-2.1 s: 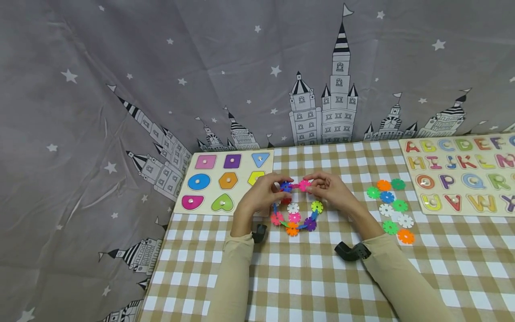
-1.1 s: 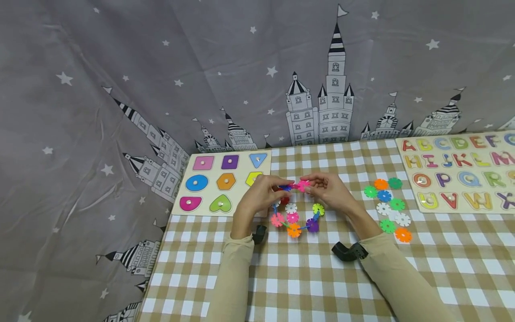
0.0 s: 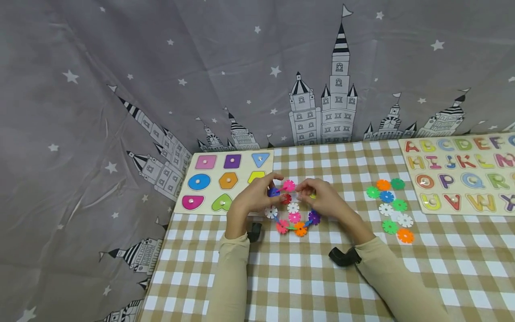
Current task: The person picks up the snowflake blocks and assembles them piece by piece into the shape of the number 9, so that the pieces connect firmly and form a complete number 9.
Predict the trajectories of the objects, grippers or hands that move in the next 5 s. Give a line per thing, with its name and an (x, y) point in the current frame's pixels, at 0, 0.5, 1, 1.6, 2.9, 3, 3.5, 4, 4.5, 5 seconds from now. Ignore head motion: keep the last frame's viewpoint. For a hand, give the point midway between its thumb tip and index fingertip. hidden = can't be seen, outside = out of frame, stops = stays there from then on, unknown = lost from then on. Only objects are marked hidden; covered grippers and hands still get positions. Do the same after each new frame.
pink snowflake block: (289, 186) (282, 185) (282, 186) (287, 187) (287, 188) (287, 188) (288, 188) (288, 188) (278, 185) (274, 188)
white snowflake block: (294, 207) (293, 207) (293, 205) (299, 186) (297, 186) (297, 186) (297, 186) (296, 186) (287, 184) hidden
right hand: (287, 195) (284, 207) (287, 204) (295, 189) (292, 188) (292, 188) (290, 188) (288, 188) (285, 194) (281, 215)

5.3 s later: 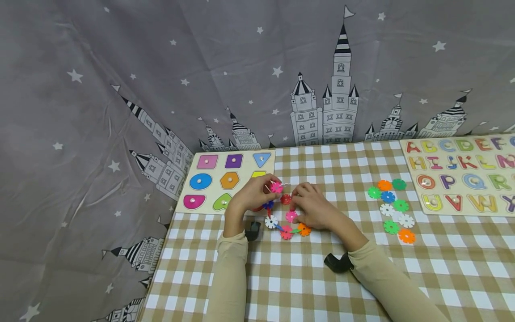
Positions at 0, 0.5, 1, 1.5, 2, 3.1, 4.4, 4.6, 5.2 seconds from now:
pink snowflake block: (276, 188) (276, 188) (280, 188) (283, 189) (287, 191) (273, 191) (277, 192) (278, 192) (282, 191)
pink snowflake block: (291, 216) (291, 208) (303, 188) (302, 189) (305, 191) (290, 185) (293, 186) (294, 185) (297, 183)
red snowflake block: (286, 199) (286, 199) (286, 199) (286, 199) (286, 199) (286, 199) (305, 186) stops
left hand: (270, 190) (270, 191) (274, 191) (278, 191) (282, 191) (267, 195) (275, 190) (278, 190) (282, 189)
right hand: (283, 215) (282, 207) (294, 184) (292, 185) (294, 186) (286, 190) (299, 189) stops

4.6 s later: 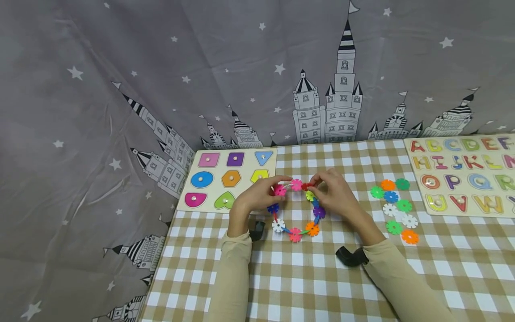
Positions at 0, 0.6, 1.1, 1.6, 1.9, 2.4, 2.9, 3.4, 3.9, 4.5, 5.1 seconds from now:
multicolored snowflake block ring: (296, 210) (300, 210) (305, 211) (308, 212) stops
pink snowflake block: (280, 191) (284, 190) (283, 188) (287, 199) (289, 205) (284, 204) (285, 204) stops
left hand: (280, 189) (284, 188) (290, 185) (291, 188) (291, 187) (285, 185) (288, 187) stops

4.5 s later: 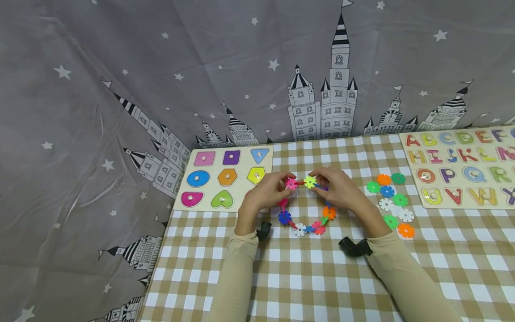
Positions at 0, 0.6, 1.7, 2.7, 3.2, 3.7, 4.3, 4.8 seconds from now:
multicolored snowflake block ring: (306, 207) (307, 208) (310, 201) (310, 203) (312, 207) (311, 209) (311, 216) (309, 217)
pink snowflake block: (284, 202) (285, 203) (287, 199) (286, 192) (291, 198) (293, 193) (299, 194) (299, 195)
white snowflake block: hidden hidden hidden (292, 188) (296, 190) (301, 189) (308, 193) (308, 193)
pink snowflake block: (291, 183) (293, 184) (297, 179) (298, 180) (304, 186) (309, 187) (318, 192) (319, 192)
red snowflake block: (300, 182) (301, 183) (306, 178) (306, 179) (312, 185) (317, 188) hidden hidden
left hand: (285, 186) (286, 187) (288, 182) (283, 185) (282, 186) (286, 195) (291, 195) (291, 196)
right hand: (300, 184) (299, 186) (302, 178) (304, 181) (307, 187) (308, 192) (302, 195) (302, 195)

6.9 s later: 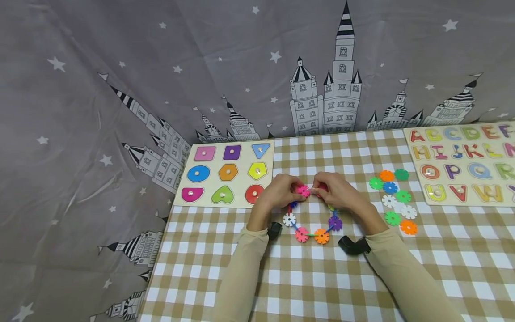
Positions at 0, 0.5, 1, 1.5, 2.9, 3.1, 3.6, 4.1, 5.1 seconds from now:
multicolored snowflake block ring: (312, 214) (314, 214) (315, 213) (315, 213) (315, 206) (315, 208) (317, 209) (317, 215) (323, 228)
pink snowflake block: (303, 191) (302, 191) (300, 193) (298, 193) (294, 217) (296, 221) (300, 225) (302, 230) (318, 252)
white snowflake block: hidden (311, 190) (308, 190) (306, 190) (293, 208) (293, 213) (295, 217) (296, 222) (309, 245)
pink snowflake block: (320, 190) (321, 190) (316, 189) (315, 189) (292, 200) (291, 206) (293, 209) (293, 213) (301, 238)
green snowflake block: (376, 183) (376, 183) (376, 183) (376, 183) (376, 183) (376, 183) (376, 183) (377, 183) (341, 196)
left hand: (295, 193) (294, 193) (295, 194) (292, 193) (287, 187) (292, 190) (306, 186) (316, 193) (320, 203)
right hand: (302, 192) (307, 191) (306, 189) (317, 194) (314, 186) (317, 191) (354, 179) (366, 183) (334, 195)

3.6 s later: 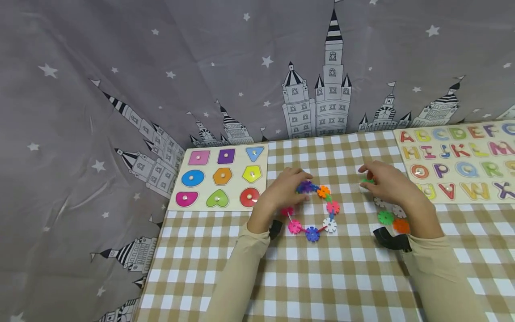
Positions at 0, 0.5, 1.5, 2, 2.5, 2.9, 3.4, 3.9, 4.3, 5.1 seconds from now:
multicolored snowflake block ring: (311, 210) (311, 216) (318, 229) (317, 226) (316, 226) (316, 225) (316, 225) stops
pink snowflake block: (295, 226) (297, 232) (312, 253) (313, 252) (314, 251) (314, 250) (315, 250) stops
white snowflake block: (290, 218) (291, 223) (304, 247) (304, 246) (305, 246) (305, 245) (306, 245) stops
pink snowflake block: (287, 211) (288, 215) (295, 239) (296, 239) (296, 240) (296, 240) (296, 240) (298, 239) (298, 240) (299, 236)
green snowflake block: (367, 182) (369, 183) (334, 197) (331, 198) (327, 198) (327, 198) (327, 197) (326, 198) (327, 198) (330, 195)
left hand: (300, 188) (310, 195) (314, 204) (313, 202) (311, 201) (311, 201) (310, 201) (311, 201) (311, 202) (289, 212)
right hand: (347, 179) (358, 184) (327, 196) (324, 198) (321, 197) stops

